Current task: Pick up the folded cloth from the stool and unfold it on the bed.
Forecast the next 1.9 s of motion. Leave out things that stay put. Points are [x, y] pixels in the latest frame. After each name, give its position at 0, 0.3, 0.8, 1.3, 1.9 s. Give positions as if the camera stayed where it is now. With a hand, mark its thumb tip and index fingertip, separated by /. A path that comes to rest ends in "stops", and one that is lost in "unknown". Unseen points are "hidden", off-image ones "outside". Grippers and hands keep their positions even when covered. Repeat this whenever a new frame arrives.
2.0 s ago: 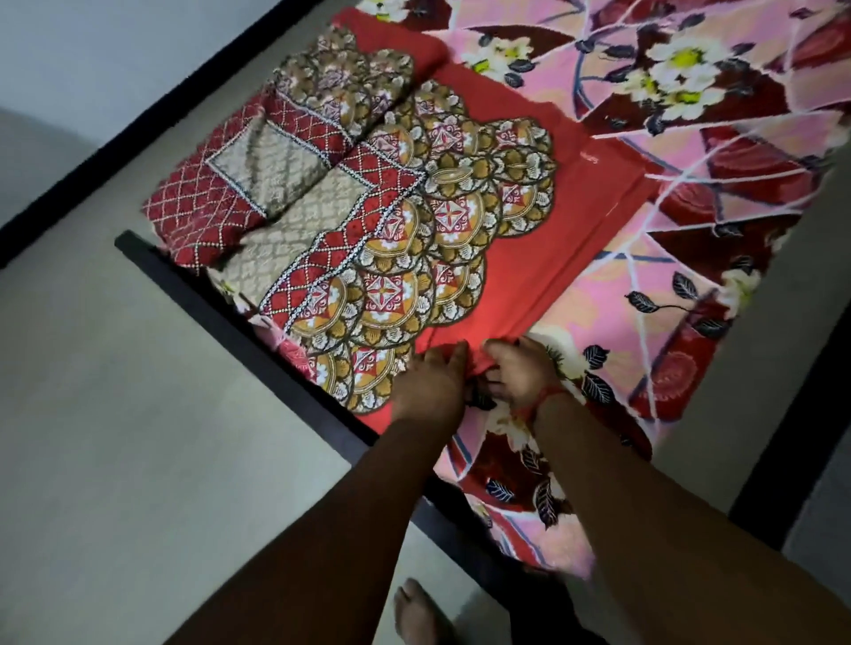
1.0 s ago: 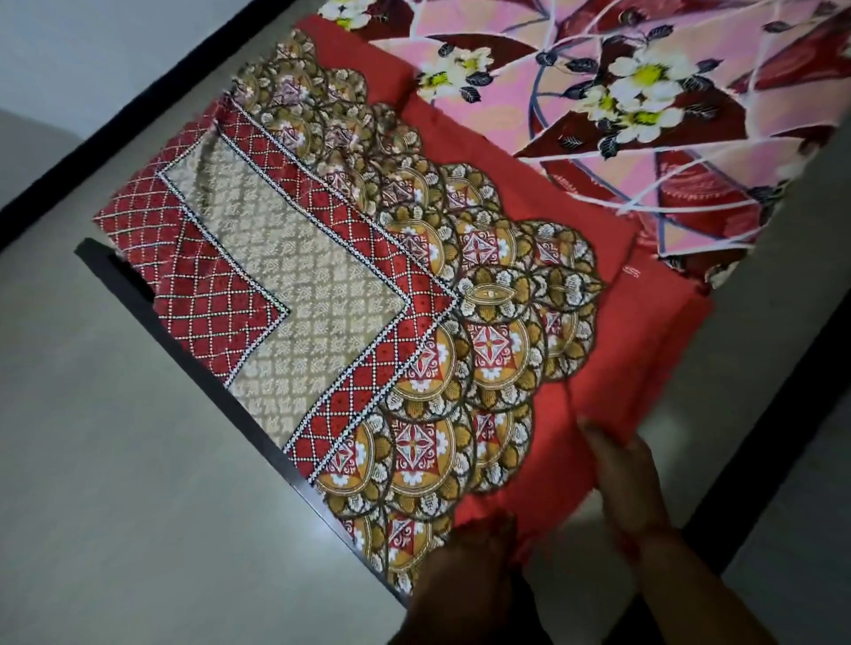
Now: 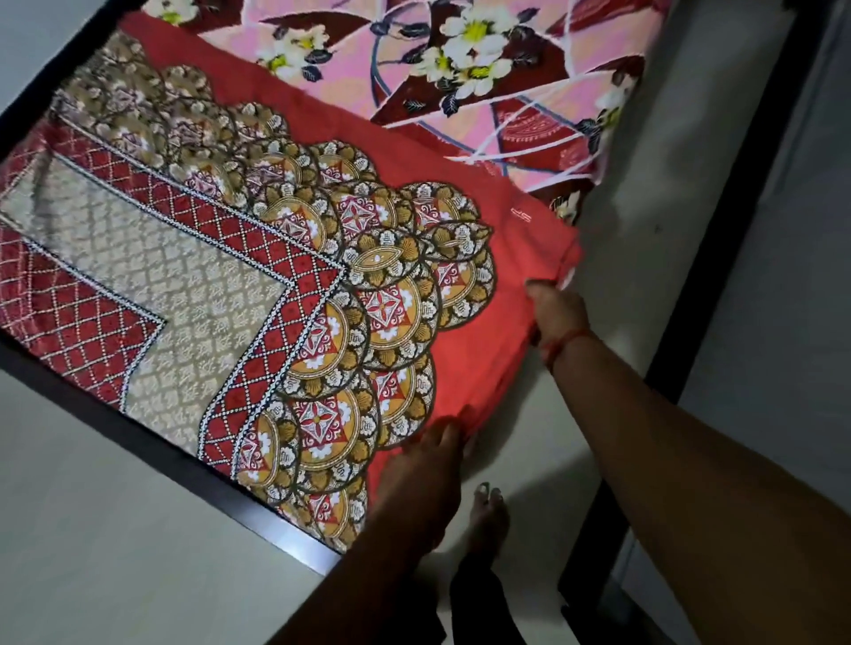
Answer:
red patterned cloth: [239, 259] [248, 254] [251, 263] [264, 259] [256, 260]
left hand: [454, 458]/[461, 425] [464, 449]/[473, 422] [461, 460]/[463, 420] [497, 479]/[492, 451] [479, 478]/[476, 451]
right hand: [519, 280]/[520, 288] [554, 241]/[558, 236] [540, 265]/[542, 271] [581, 261]/[592, 258] [584, 232]/[591, 235]

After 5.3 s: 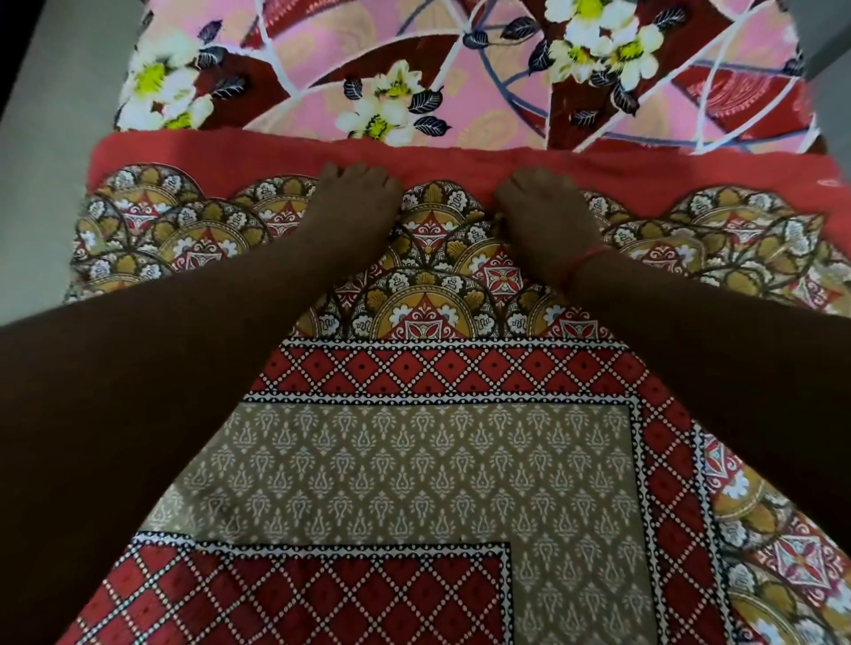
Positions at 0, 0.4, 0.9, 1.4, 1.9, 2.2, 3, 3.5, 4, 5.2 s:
red patterned cloth: [472, 399] [480, 402] [480, 399] [481, 395] [471, 399] [446, 412] [300, 462] [218, 491] [313, 474] [386, 485]
left hand: [388, 218]/[386, 187] [387, 182]/[373, 144] [382, 174]/[374, 148] [373, 247]/[367, 196] [171, 340]/[154, 298] [26, 457]/[70, 476] outside outside outside/[21, 630] outside/[185, 591]
right hand: [504, 214]/[508, 196] [516, 162]/[516, 148] unknown

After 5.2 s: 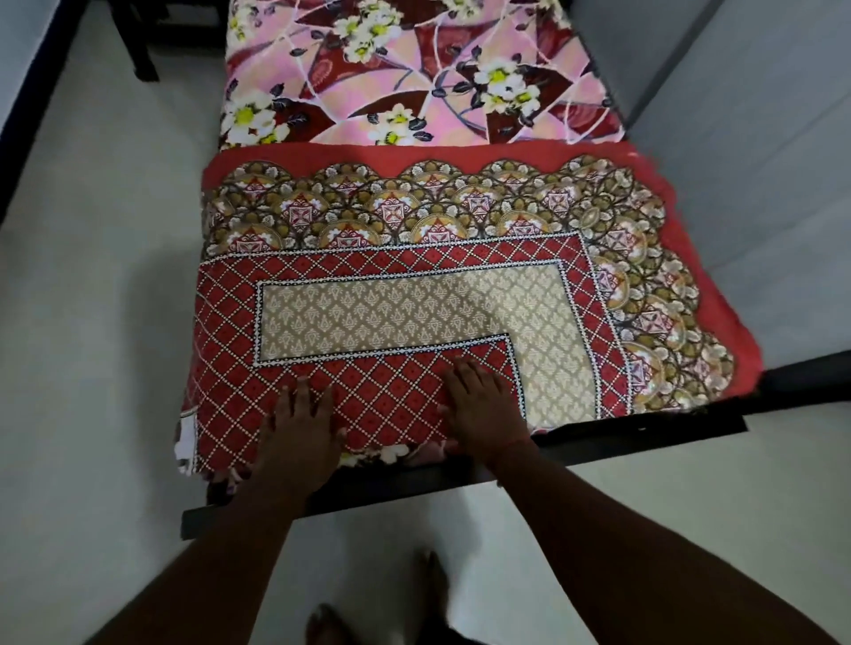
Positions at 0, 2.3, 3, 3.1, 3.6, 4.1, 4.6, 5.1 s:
red patterned cloth: [445, 286] [481, 277] [500, 256] [498, 256] [498, 265] [521, 254] [556, 250] [532, 263]
left hand: [345, 422]/[329, 381] [492, 160]/[486, 147] [539, 191]/[527, 173] [537, 187]/[526, 167] [532, 177]/[516, 155] [595, 209]/[582, 189] [680, 257]/[664, 227] [585, 300]/[572, 269]
right hand: [440, 406]/[450, 376] [572, 149]/[567, 139] [543, 193]/[535, 173] [551, 188]/[542, 168] [629, 149]/[636, 145] [662, 181]/[657, 203] [685, 219]/[683, 219] [695, 269]/[706, 260]

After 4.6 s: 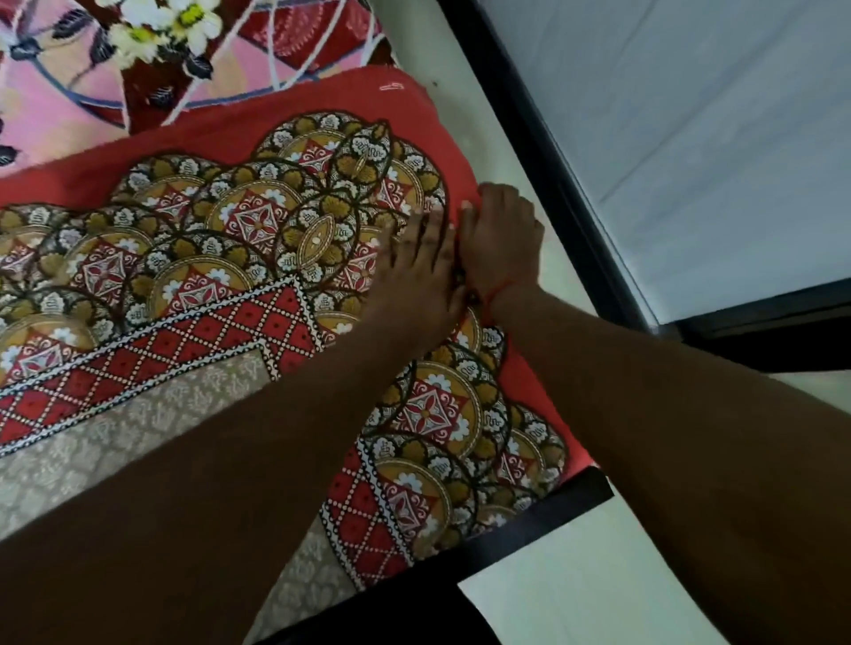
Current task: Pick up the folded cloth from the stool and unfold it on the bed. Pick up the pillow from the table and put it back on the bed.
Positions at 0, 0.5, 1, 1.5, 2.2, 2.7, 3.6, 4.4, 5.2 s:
red patterned cloth: [173, 386] [106, 444] [62, 511] stops
left hand: [467, 280]/[444, 223] [302, 417]/[284, 356] outside/[102, 568] outside/[73, 609] unknown
right hand: [472, 201]/[482, 193] [486, 302]/[517, 266] [224, 564]/[229, 489] [259, 591]/[263, 513] unknown

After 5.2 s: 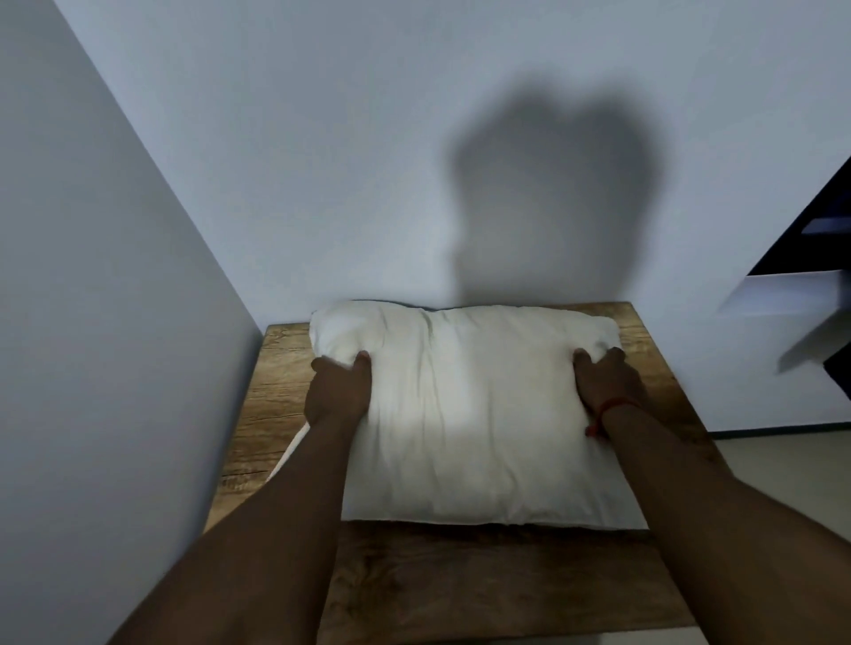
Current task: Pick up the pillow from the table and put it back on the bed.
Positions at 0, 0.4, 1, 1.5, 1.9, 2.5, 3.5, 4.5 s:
white pillow: [468, 415] [570, 396] outside outside outside outside outside outside
left hand: [363, 351]/[325, 371] [444, 286]/[437, 296] outside outside outside outside outside outside
right hand: [579, 349]/[609, 356] [723, 339]/[717, 345] outside outside outside outside unknown

